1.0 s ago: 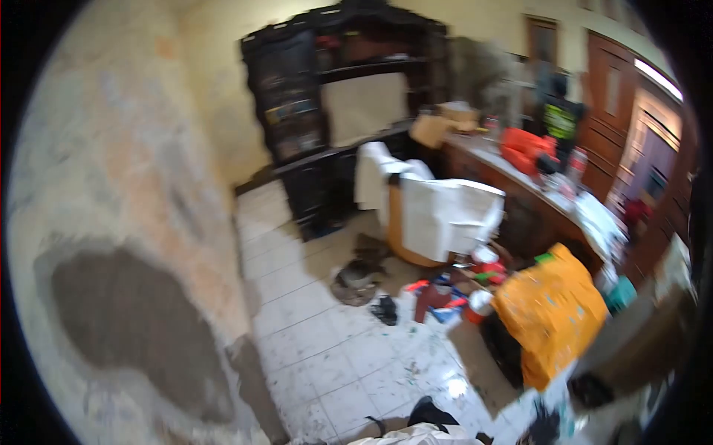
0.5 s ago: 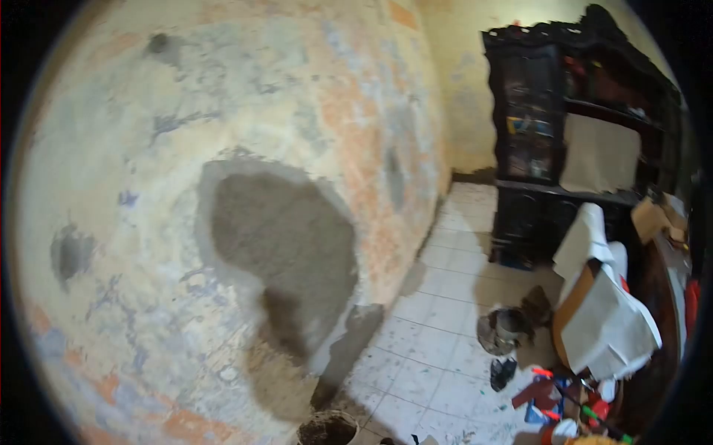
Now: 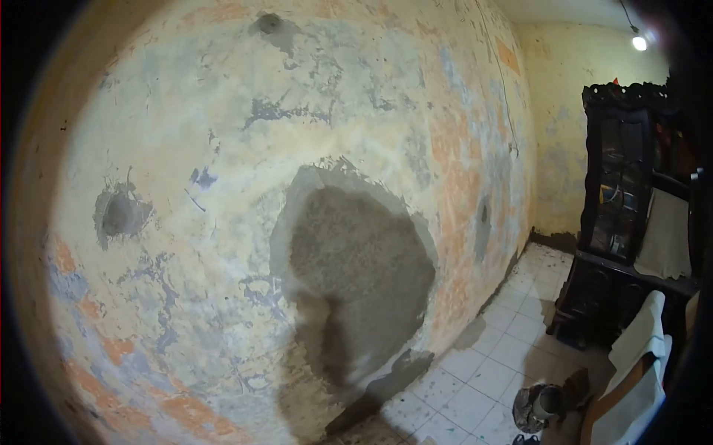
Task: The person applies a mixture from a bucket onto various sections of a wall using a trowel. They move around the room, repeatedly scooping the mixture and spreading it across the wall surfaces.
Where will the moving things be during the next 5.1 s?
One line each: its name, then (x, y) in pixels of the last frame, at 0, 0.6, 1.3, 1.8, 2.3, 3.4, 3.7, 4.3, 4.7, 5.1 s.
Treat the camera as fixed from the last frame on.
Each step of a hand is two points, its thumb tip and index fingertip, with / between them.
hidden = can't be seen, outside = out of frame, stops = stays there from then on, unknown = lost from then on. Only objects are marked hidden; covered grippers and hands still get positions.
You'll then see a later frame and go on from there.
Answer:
white mortar bucket: outside outside (433, 357) (489, 285) (513, 253) (540, 208) (545, 209) (551, 213) (546, 225) (546, 231)
trowel with red handle: hidden outside (544, 430) (541, 415) (533, 399) (566, 226) (568, 221) (572, 235) (567, 247) (565, 240)
left hand: (305, 443)/(289, 434) (340, 429)/(330, 415) (416, 363)/(406, 354) (474, 282)/(468, 275) (500, 248)/(496, 245) (532, 204)/(529, 203) (538, 203)/(535, 203) (546, 207)/(543, 207) (545, 216)/(539, 216) (545, 220)/(539, 220)
right hand: (504, 398)/(497, 398) outside (545, 429)/(548, 429) (545, 414)/(548, 414) (538, 387)/(540, 392) (567, 227)/(567, 229) (569, 221)/(569, 222) (573, 234)/(573, 235) (568, 248)/(567, 247) (565, 240)/(565, 240)

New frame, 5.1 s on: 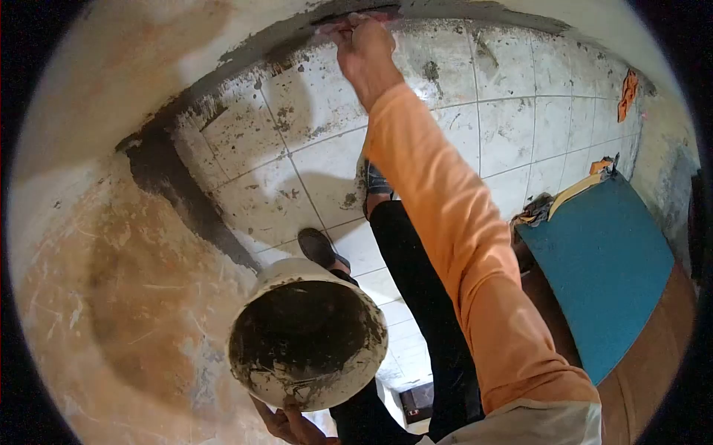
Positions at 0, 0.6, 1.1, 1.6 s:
white mortar bucket: (306, 336) (304, 320) (321, 318) (326, 323)
trowel with red handle: (356, 19) (424, 49) (465, 36) (487, 19)
left hand: (285, 399)/(248, 388) (278, 383)/(237, 375) (293, 388)/(242, 374) (306, 398)/(253, 371)
right hand: (353, 16)/(352, 9) (430, 54)/(426, 50) (475, 49)/(469, 45) (501, 35)/(489, 29)

